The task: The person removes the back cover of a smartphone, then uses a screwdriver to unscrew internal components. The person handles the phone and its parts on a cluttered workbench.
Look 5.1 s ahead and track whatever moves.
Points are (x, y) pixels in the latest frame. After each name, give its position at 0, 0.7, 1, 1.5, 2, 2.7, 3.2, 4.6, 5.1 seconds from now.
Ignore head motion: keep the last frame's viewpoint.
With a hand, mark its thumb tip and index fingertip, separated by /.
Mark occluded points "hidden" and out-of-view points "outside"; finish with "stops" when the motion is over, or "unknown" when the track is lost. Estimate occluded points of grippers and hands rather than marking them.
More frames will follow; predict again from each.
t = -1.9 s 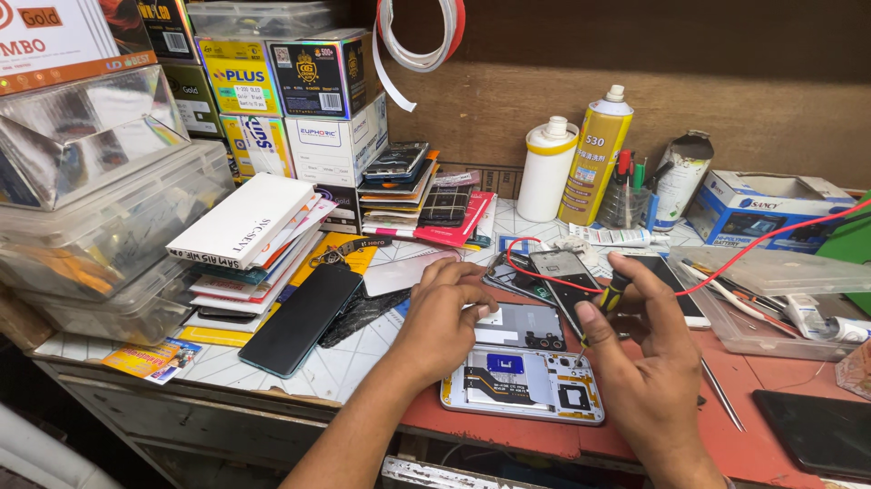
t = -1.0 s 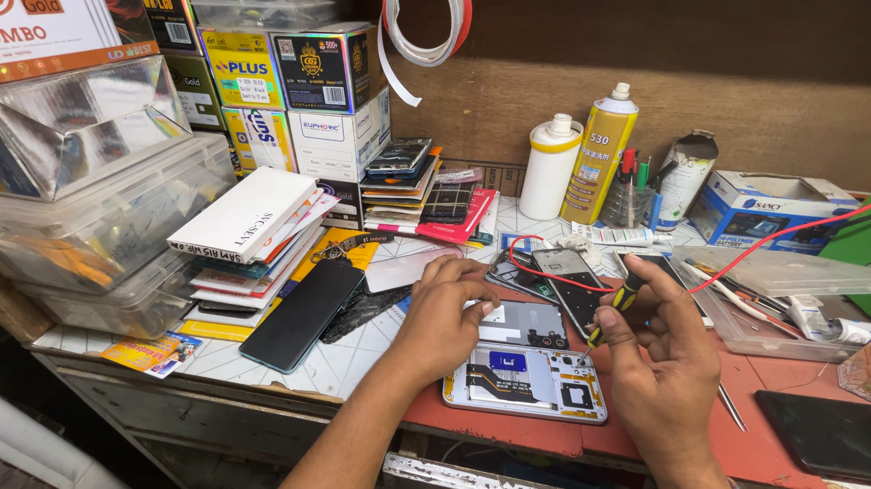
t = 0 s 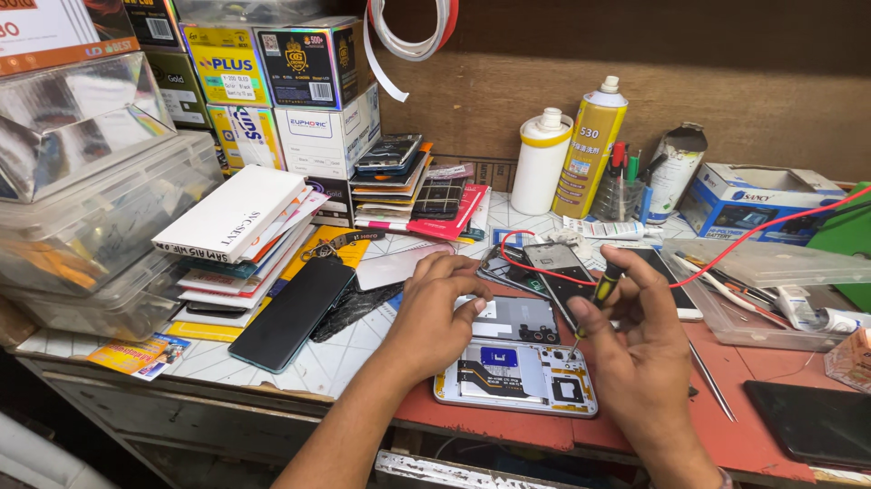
yellow and black screwdriver: (597, 300) (598, 298) (602, 299) (618, 297) (589, 297) (619, 301) (615, 298) (611, 297) (607, 296)
left hand: (480, 306)/(489, 296) (477, 309)/(488, 296) (479, 311)/(490, 297) (486, 317)/(493, 306) (506, 341)/(505, 325) (485, 319)/(497, 310) (483, 321)/(495, 309) (488, 324)/(501, 319) (485, 320)/(501, 311)
right hand: (578, 305)/(608, 249) (588, 305)/(613, 249) (592, 307)/(618, 250) (617, 303)/(654, 240) (596, 302)/(628, 269) (619, 296)/(650, 248) (613, 300)/(638, 249) (609, 299)/(632, 246) (601, 298)/(631, 247)

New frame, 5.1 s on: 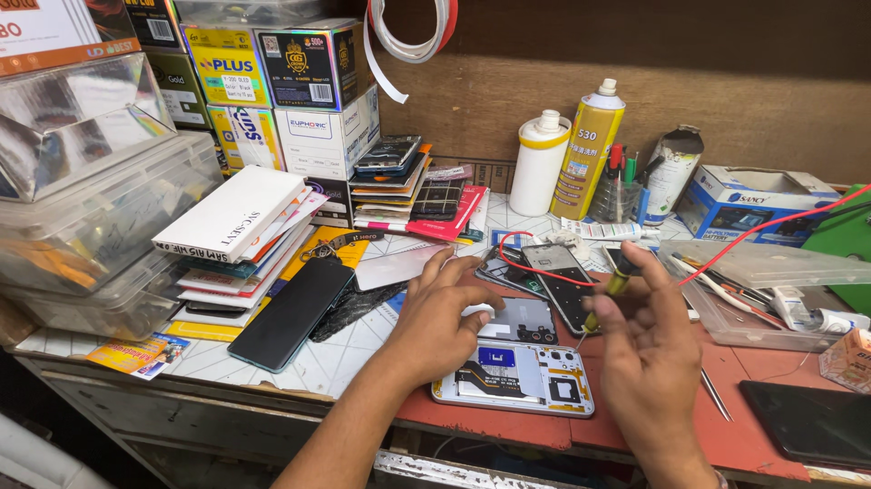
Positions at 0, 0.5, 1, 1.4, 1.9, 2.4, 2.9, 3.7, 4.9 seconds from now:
yellow and black screwdriver: (606, 297) (610, 296) (619, 295) (615, 292) (623, 295) (638, 298) (651, 299) stops
left hand: (485, 320)/(501, 312) (487, 320)/(502, 313) (491, 322)/(500, 314) (492, 324)/(503, 318) (495, 325)/(508, 313) (498, 321)/(499, 309) (500, 323)/(502, 315) (500, 325)/(507, 319) (508, 329)/(508, 323)
right hand: (600, 298)/(629, 249) (607, 297)/(642, 243) (619, 309)/(649, 243) (598, 298)/(634, 250) (613, 300)/(646, 247) (632, 300)/(668, 244) (646, 300)/(691, 250) stops

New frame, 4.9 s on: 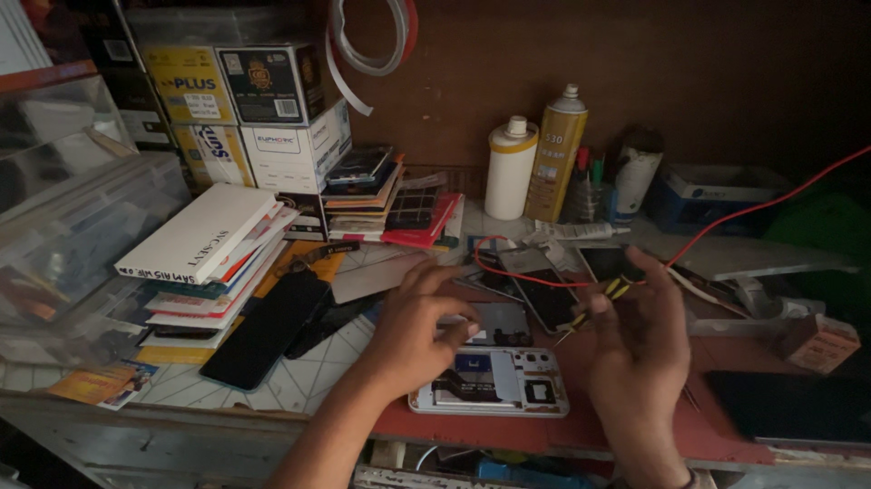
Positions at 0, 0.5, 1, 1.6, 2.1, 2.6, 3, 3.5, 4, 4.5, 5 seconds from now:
yellow and black screwdriver: (600, 300) (605, 298) (599, 303) (592, 308) (570, 304) (568, 307) (586, 305) (581, 307) (572, 305) stops
left hand: (475, 333)/(475, 327) (539, 356)/(541, 344) (477, 328)/(481, 326) (452, 325)/(454, 322) (450, 327)/(450, 324) (451, 327)/(449, 324) (452, 329)/(450, 324) (454, 328)/(452, 324) (450, 330)/(450, 326) stops
right hand: (596, 300)/(632, 255) (598, 299)/(637, 253) (587, 300)/(632, 258) (577, 305)/(613, 259) (557, 311)/(577, 265) (558, 320)/(584, 262) (570, 315)/(606, 258) (564, 322)/(594, 262) (567, 323)/(583, 264) (562, 323)/(578, 261) (570, 323)/(586, 264)

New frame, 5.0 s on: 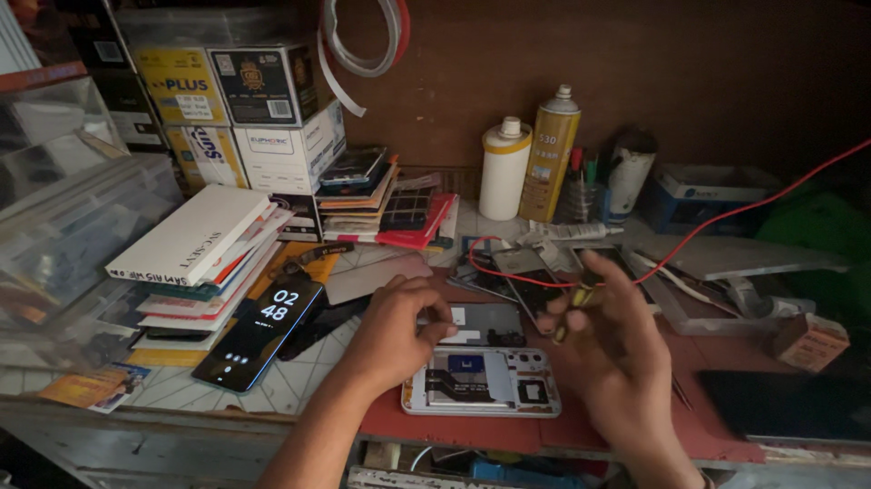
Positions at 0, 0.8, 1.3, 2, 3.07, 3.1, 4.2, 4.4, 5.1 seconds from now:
right hand: (568, 320)/(583, 262) (559, 316)/(595, 253) (568, 314)/(604, 253) (575, 321)/(602, 253) (567, 319)/(597, 257) (572, 320)/(599, 258) (584, 318)/(616, 256) stops

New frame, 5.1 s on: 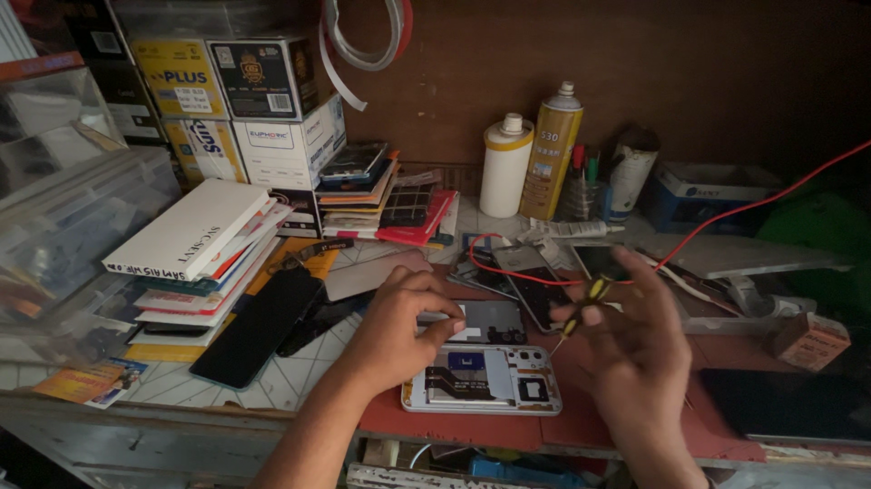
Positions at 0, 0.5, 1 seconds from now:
left hand: (457, 329)/(458, 322) (469, 332)/(464, 325) (546, 376)/(541, 355)
right hand: (586, 312)/(620, 250) (587, 312)/(623, 256) (595, 309)/(637, 256)

